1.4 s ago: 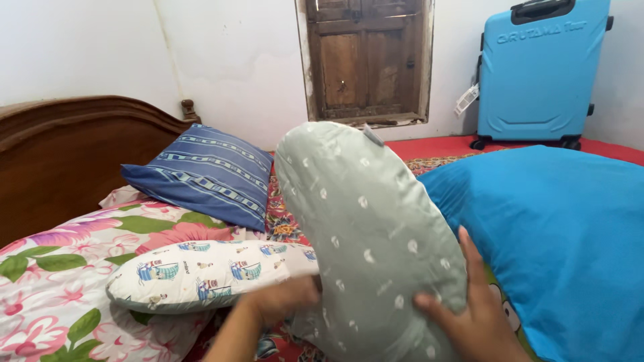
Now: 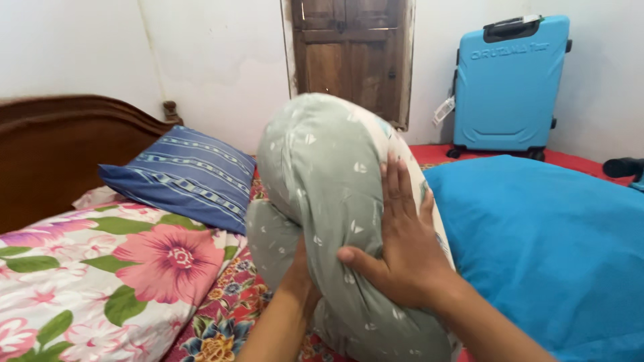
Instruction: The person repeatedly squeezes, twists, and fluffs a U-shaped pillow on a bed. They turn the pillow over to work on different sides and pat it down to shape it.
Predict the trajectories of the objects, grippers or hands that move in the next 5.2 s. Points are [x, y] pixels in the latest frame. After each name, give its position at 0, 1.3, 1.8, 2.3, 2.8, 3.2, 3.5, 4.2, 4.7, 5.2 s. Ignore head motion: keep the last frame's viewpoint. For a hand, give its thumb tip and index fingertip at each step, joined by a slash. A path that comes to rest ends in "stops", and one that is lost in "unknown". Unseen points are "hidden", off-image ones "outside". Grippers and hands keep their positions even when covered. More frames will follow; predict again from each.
green and white U-shaped pillow: [347, 221] [294, 207] [283, 216] [283, 223] [286, 214] [275, 221] [268, 217] [264, 209] [279, 198] [269, 215]
left hand: [321, 214]/[355, 206] [291, 213]/[315, 207] [249, 193]/[287, 190] [294, 217]/[321, 219] [276, 200]/[310, 201] [256, 196]/[288, 194] [279, 232]/[304, 231] [253, 182]/[286, 185] [310, 231]/[325, 232] [287, 223]/[302, 226]
right hand: [341, 258]/[389, 168] [313, 244]/[332, 202] [308, 266]/[316, 196] [308, 263]/[324, 216] [307, 231]/[323, 184] [329, 269]/[344, 205] [323, 271]/[331, 220] [331, 266]/[336, 191] [359, 217]/[374, 178] [334, 205]/[347, 176]

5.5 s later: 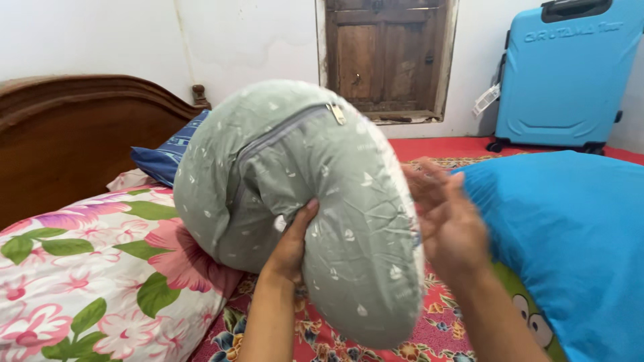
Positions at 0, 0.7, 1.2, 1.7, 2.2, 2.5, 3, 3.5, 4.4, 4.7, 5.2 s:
green and white U-shaped pillow: [297, 196] [398, 174] [382, 201] [389, 201] [385, 201] [356, 198] [389, 193] [420, 207] [384, 193] [421, 199] [433, 196]
left hand: [314, 203]/[335, 205] [375, 174]/[366, 173] [351, 212]/[365, 208] [356, 214]/[362, 200] [347, 214]/[357, 211] [322, 202]/[339, 195] [352, 213]/[379, 209] [391, 224]/[386, 214] [356, 207]/[388, 200] [391, 226]/[408, 218] [405, 221]/[414, 214]
right hand: [442, 183]/[418, 164] [478, 179]/[454, 158] [411, 201]/[406, 185] [407, 207]/[400, 203] [422, 202]/[409, 207] [399, 248]/[389, 228] [429, 211]/[408, 219] [458, 215]/[450, 227] [394, 260]/[434, 213] [416, 243]/[443, 206] [434, 251]/[449, 219]

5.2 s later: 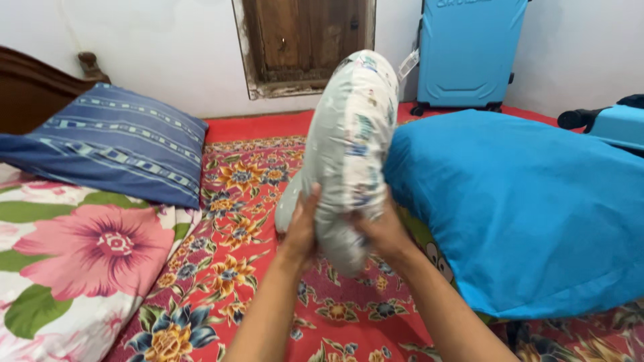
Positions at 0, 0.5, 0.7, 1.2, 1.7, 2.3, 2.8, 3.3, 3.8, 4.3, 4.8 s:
green and white U-shaped pillow: [347, 161] [330, 158] [341, 165] [341, 198] [353, 186] [308, 170] [283, 142] [290, 248] [295, 252] [292, 257] [282, 262]
left hand: [318, 187]/[332, 181] [314, 201]/[316, 195] [315, 200]/[308, 194] [304, 198]/[318, 191] [330, 200]/[334, 189] [285, 187]/[271, 168] [94, 123]/[165, 99] [171, 229]/[146, 222] [270, 270]/[244, 240] [361, 250]/[332, 250] [304, 242]/[291, 240]
right hand: [350, 213]/[365, 182] [341, 211]/[350, 188] [347, 227]/[354, 182] [347, 216]/[363, 178] [371, 201]/[372, 187] [313, 214]/[309, 190] [200, 110]/[194, 21] [334, 182]/[339, 155] [343, 242]/[356, 211] [387, 246]/[389, 229] [402, 231]/[404, 225]

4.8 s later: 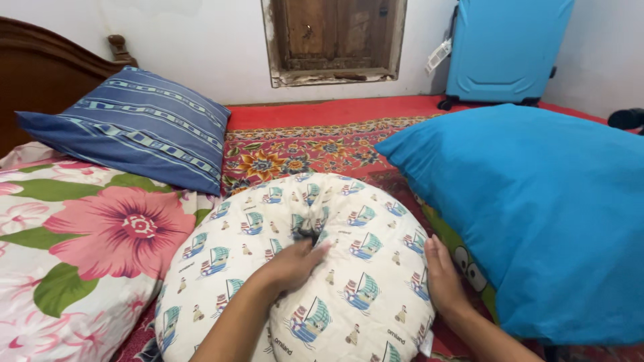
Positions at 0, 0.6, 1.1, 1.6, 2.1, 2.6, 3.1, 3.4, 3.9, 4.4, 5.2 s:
green and white U-shaped pillow: [300, 263] [301, 262] [295, 261] [294, 262] [293, 253] [293, 258] [327, 228] [339, 262] [320, 277] [317, 272] [309, 286]
left hand: [324, 244]/[309, 240] [342, 237]/[340, 236] [336, 237]/[318, 233] [319, 224]/[339, 224] [331, 208]/[357, 216] [324, 211]/[343, 215] [341, 241]/[348, 210] [359, 229]/[336, 220] [367, 230]/[328, 248] [371, 222]/[349, 239] [382, 244]/[361, 254]
right hand: [429, 240]/[429, 233] [434, 256]/[419, 241] [419, 254]/[423, 239] [419, 247]/[406, 242] [367, 206]/[364, 207] [379, 216]/[378, 219] [399, 278]/[398, 266] [459, 268]/[452, 268] [441, 275]/[431, 272] [440, 262]/[442, 262] [407, 252]/[440, 255]

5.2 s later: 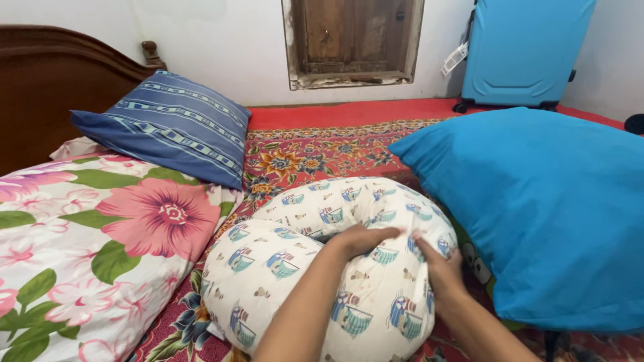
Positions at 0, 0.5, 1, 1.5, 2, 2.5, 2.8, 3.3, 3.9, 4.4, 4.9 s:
green and white U-shaped pillow: [327, 266] [330, 237] [305, 256] [312, 258] [321, 273] [314, 286] [309, 277] [311, 279] [300, 280] [298, 281] [300, 266]
left hand: [394, 230]/[375, 241] [347, 245]/[359, 224] [385, 206]/[356, 210] [390, 214]/[361, 226] [355, 287]/[352, 263] [398, 239]/[347, 234] [402, 230]/[366, 195] [398, 236]/[392, 255] [393, 220]/[352, 212] [375, 212]/[351, 215] [360, 196]/[371, 201]
right hand: [417, 237]/[449, 243] [336, 337]/[333, 314] [417, 254]/[436, 260] [424, 235]/[465, 246] [449, 309]/[477, 297] [440, 256]/[450, 262] [414, 287]/[436, 286] [432, 256]/[441, 250] [424, 215]/[406, 233] [417, 217]/[428, 221] [390, 218]/[390, 215]

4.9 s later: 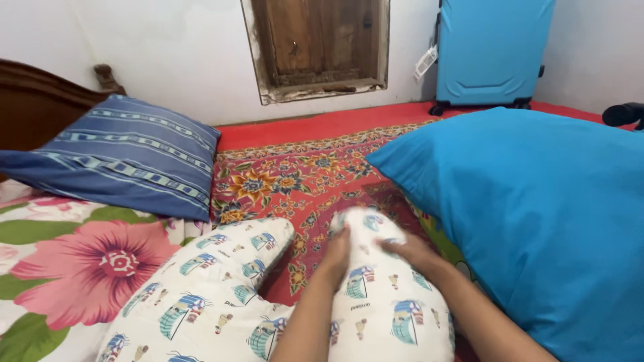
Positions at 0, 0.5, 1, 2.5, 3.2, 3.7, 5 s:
green and white U-shaped pillow: [282, 312] [302, 316] [288, 316] [280, 331] [298, 324] [333, 297] [302, 290]
left hand: [346, 223]/[359, 227] [365, 215]/[353, 211] [354, 206]/[361, 215] [387, 284]/[367, 278] [362, 319]/[360, 325] [333, 237]/[326, 254] [360, 292]/[340, 290]
right hand: [383, 247]/[382, 241] [419, 215]/[417, 214] [379, 244]/[372, 234] [394, 279]/[419, 259] outside/[401, 320] [433, 246]/[460, 218] [369, 277]/[403, 241]

